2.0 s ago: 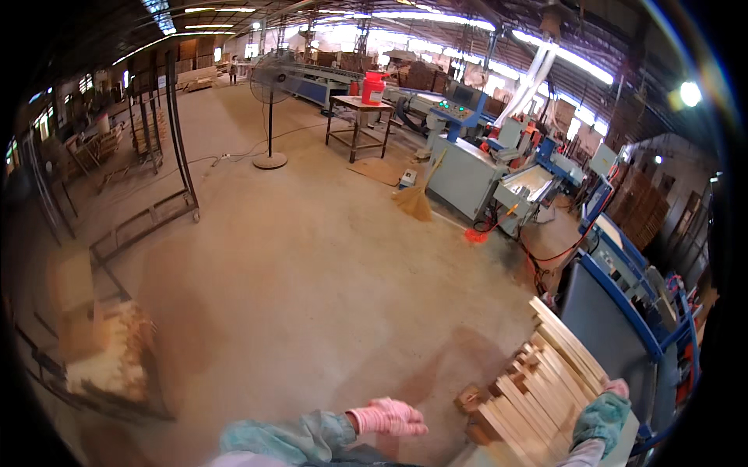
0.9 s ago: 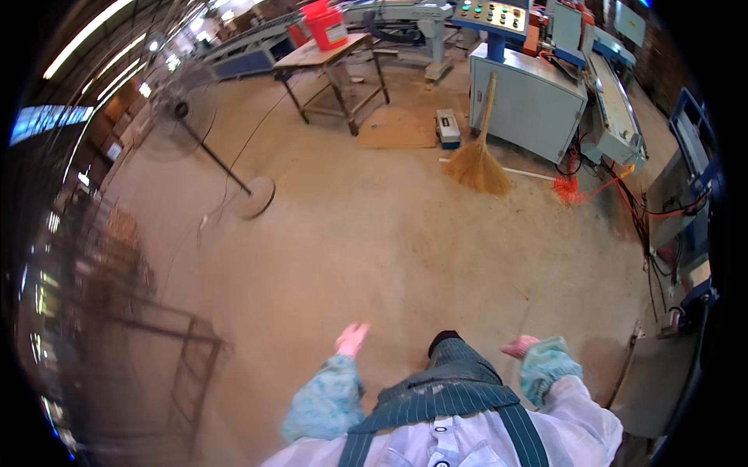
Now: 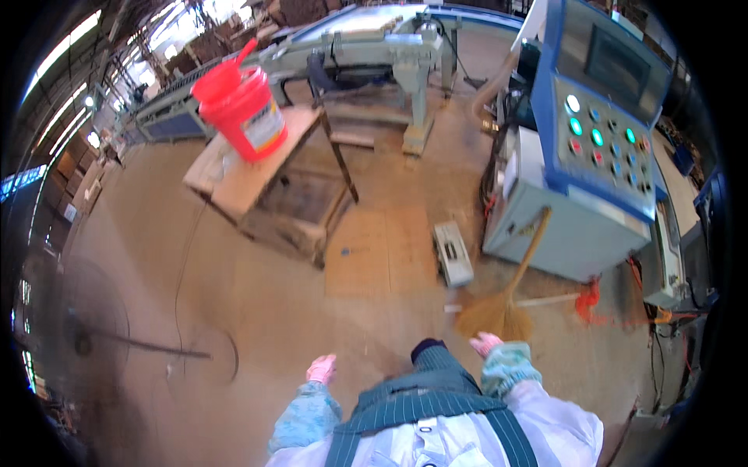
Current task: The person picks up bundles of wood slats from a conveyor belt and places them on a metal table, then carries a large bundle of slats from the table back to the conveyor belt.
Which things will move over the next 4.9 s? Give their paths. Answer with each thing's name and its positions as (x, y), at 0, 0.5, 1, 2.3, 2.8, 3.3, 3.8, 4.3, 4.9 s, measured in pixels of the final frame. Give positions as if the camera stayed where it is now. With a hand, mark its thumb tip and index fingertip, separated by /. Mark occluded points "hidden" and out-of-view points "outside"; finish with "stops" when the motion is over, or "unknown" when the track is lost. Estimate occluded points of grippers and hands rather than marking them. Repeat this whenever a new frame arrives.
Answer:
batch of knotty wood slats: (368, 20) (368, 20) (368, 20) (354, 27) (356, 31) (362, 27) (375, 28) (374, 24) (368, 22)
single wood slat: hidden hidden hidden (343, 45) (343, 45) (343, 45) (343, 45) (342, 38) (356, 29)
left hand: (336, 359)/(335, 362) (366, 203)/(363, 208) (377, 102)/(376, 104) (340, 40)/(343, 33) (343, 39)/(346, 33) (347, 36)/(350, 30) (318, 33)/(320, 31) (333, 37)/(337, 33) (349, 29)/(351, 28)
right hand: (471, 343)/(477, 337) (409, 165)/(411, 165) (416, 116)/(419, 121) (356, 39)/(356, 30) (358, 37)/(358, 30) (364, 36)/(365, 28) (376, 32)/(375, 24) (379, 31)/(378, 23) (370, 27)/(375, 23)

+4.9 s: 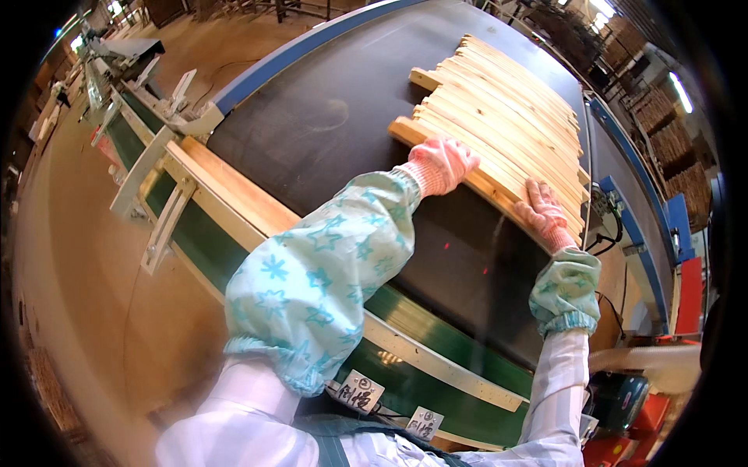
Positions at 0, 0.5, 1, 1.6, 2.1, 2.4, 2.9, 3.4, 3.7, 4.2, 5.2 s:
batch of knotty wood slats: (505, 123) (496, 125) (499, 136) (501, 128) (503, 124) (501, 125) (498, 123) (489, 107) (487, 106) (487, 112) (497, 116)
single wood slat: (251, 204) (251, 204) (250, 199) (250, 198) (246, 192) (245, 180) (355, 168) hidden hidden hidden hidden
single wood slat: (259, 196) (259, 196) (259, 196) (259, 196) (259, 196) (259, 196) (259, 196) (358, 202) (366, 201) (395, 180) hidden
left hand: (461, 173)/(464, 166) (331, 189)/(327, 185) (309, 260)/(313, 243) (337, 271)/(334, 255) (320, 271)/(335, 248) (301, 225)/(315, 209) (429, 278)/(449, 272) (450, 293)/(465, 280) (413, 269)/(436, 247) (469, 222)/(467, 219) (304, 324)/(311, 294)
right hand: (519, 207)/(533, 181) (501, 193)/(518, 163) (494, 181)/(515, 153) (495, 196)/(516, 165) (497, 205)/(519, 170) (496, 205)/(518, 171) (489, 214)/(516, 178) (487, 176)/(509, 149) (490, 168)/(509, 142) (495, 238)/(500, 202) (497, 194)/(521, 160)

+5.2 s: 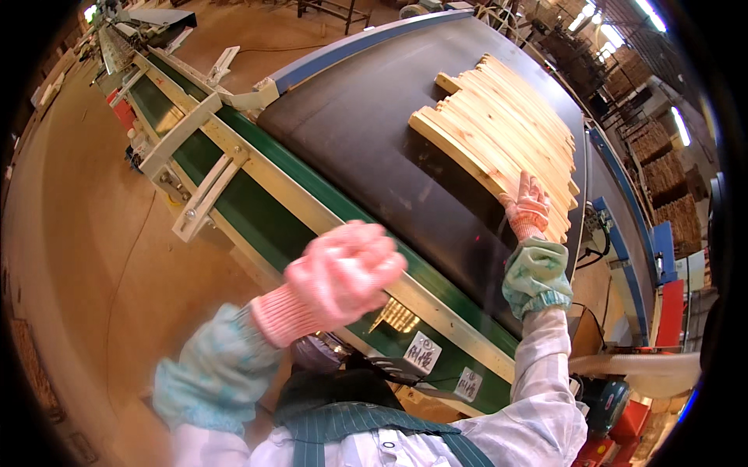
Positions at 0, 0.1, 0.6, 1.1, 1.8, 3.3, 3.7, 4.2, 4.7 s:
batch of knotty wood slats: (508, 134) (502, 132) (499, 163) stops
left hand: (375, 290)/(391, 263) (320, 296)/(327, 263) (307, 358)/(308, 342) (261, 356)/(262, 349) (188, 271)/(194, 263) (157, 222)/(159, 225) (162, 216)/(164, 220) (153, 216)/(155, 218) (172, 249)/(176, 248)
right hand: (502, 198)/(525, 172) (507, 200)/(531, 170) (542, 337)/(579, 307) (484, 372)/(504, 350) (217, 313)/(234, 312) (171, 272)/(187, 282) (168, 261)/(183, 270) (218, 288)/(226, 289) (249, 343)/(260, 344)

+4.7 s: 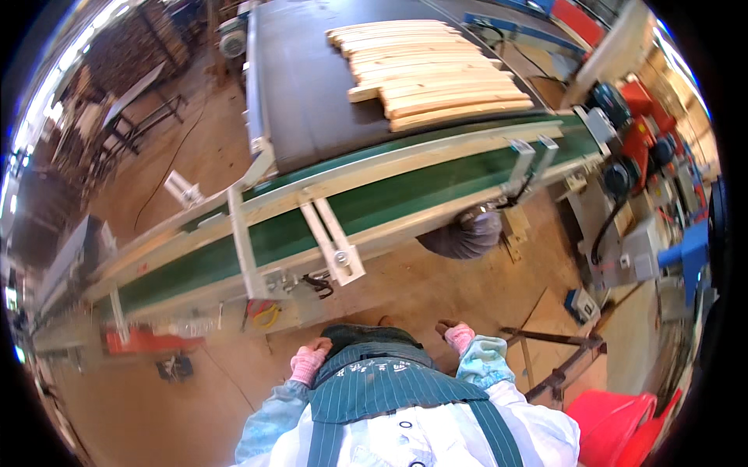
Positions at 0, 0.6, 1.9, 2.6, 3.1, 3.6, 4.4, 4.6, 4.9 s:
left hand: (327, 344)/(325, 344) (416, 328)/(422, 316) (614, 259)/(612, 256) (623, 251)/(622, 248) (631, 264)/(630, 265) (649, 268)/(647, 267) (658, 291)/(655, 288) (654, 292)/(651, 289) (655, 314)/(653, 311)
right hand: (436, 327)/(438, 322) (441, 335)/(443, 334) (567, 295)/(562, 300) (581, 295)/(578, 298) (599, 295)/(592, 298) (618, 292)/(615, 293) (631, 299)/(629, 300) (629, 310)/(627, 311) (620, 346)/(619, 346)

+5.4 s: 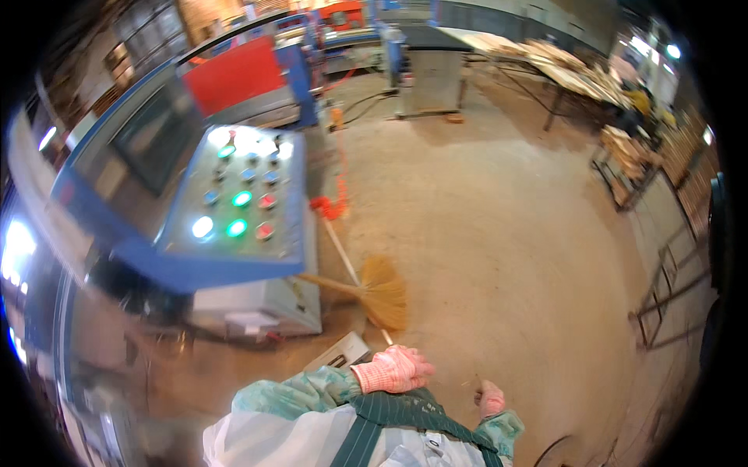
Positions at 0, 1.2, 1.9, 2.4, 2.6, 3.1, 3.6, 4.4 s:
large bundle of pale wood slats: (489, 42) (489, 42) (489, 42) (489, 42) (489, 42) (500, 43) (497, 48) (447, 39)
left hand: (422, 382)/(427, 371) (503, 161)/(499, 163) (501, 91)/(499, 89) (501, 68)/(492, 57) (496, 65)/(485, 54) (498, 61)/(488, 52) (501, 60)/(489, 52) (443, 55)/(431, 48)
right hand: (477, 387)/(473, 393) (532, 236)/(533, 240) (530, 155)/(530, 157) (531, 113)/(531, 118) (537, 96)/(536, 98) (540, 63)/(541, 64) (520, 57)/(520, 58) (468, 42)/(464, 45)

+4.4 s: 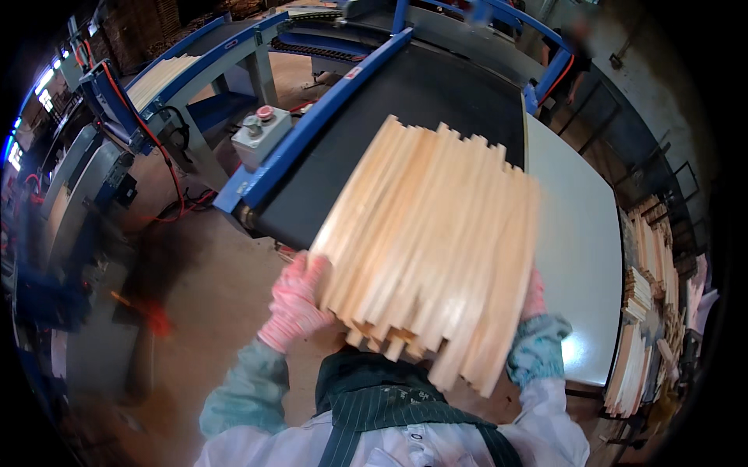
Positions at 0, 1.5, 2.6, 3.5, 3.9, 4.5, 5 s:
large bundle of pale wood slats: (427, 245) (416, 216) (457, 249) (445, 232) (426, 232) (389, 219) (389, 219)
thin pale wood slat: hidden hidden hidden (538, 248) (570, 302) hidden hidden
small bunch of pale wood slats: hidden hidden (568, 290) (589, 302) (589, 302) (544, 285) (537, 271)
left hand: (329, 313)/(321, 260) (349, 218)/(338, 182) (474, 271)/(470, 231) (546, 328)/(553, 307) (505, 339)/(516, 312) (497, 288)/(503, 273) (266, 140)/(247, 118)
right hand: (523, 258)/(509, 253) (472, 244)/(485, 219) (510, 274)/(543, 257) (547, 251)/(542, 246) (559, 316)/(570, 300) (510, 288)/(542, 269) (526, 304)/(552, 280)

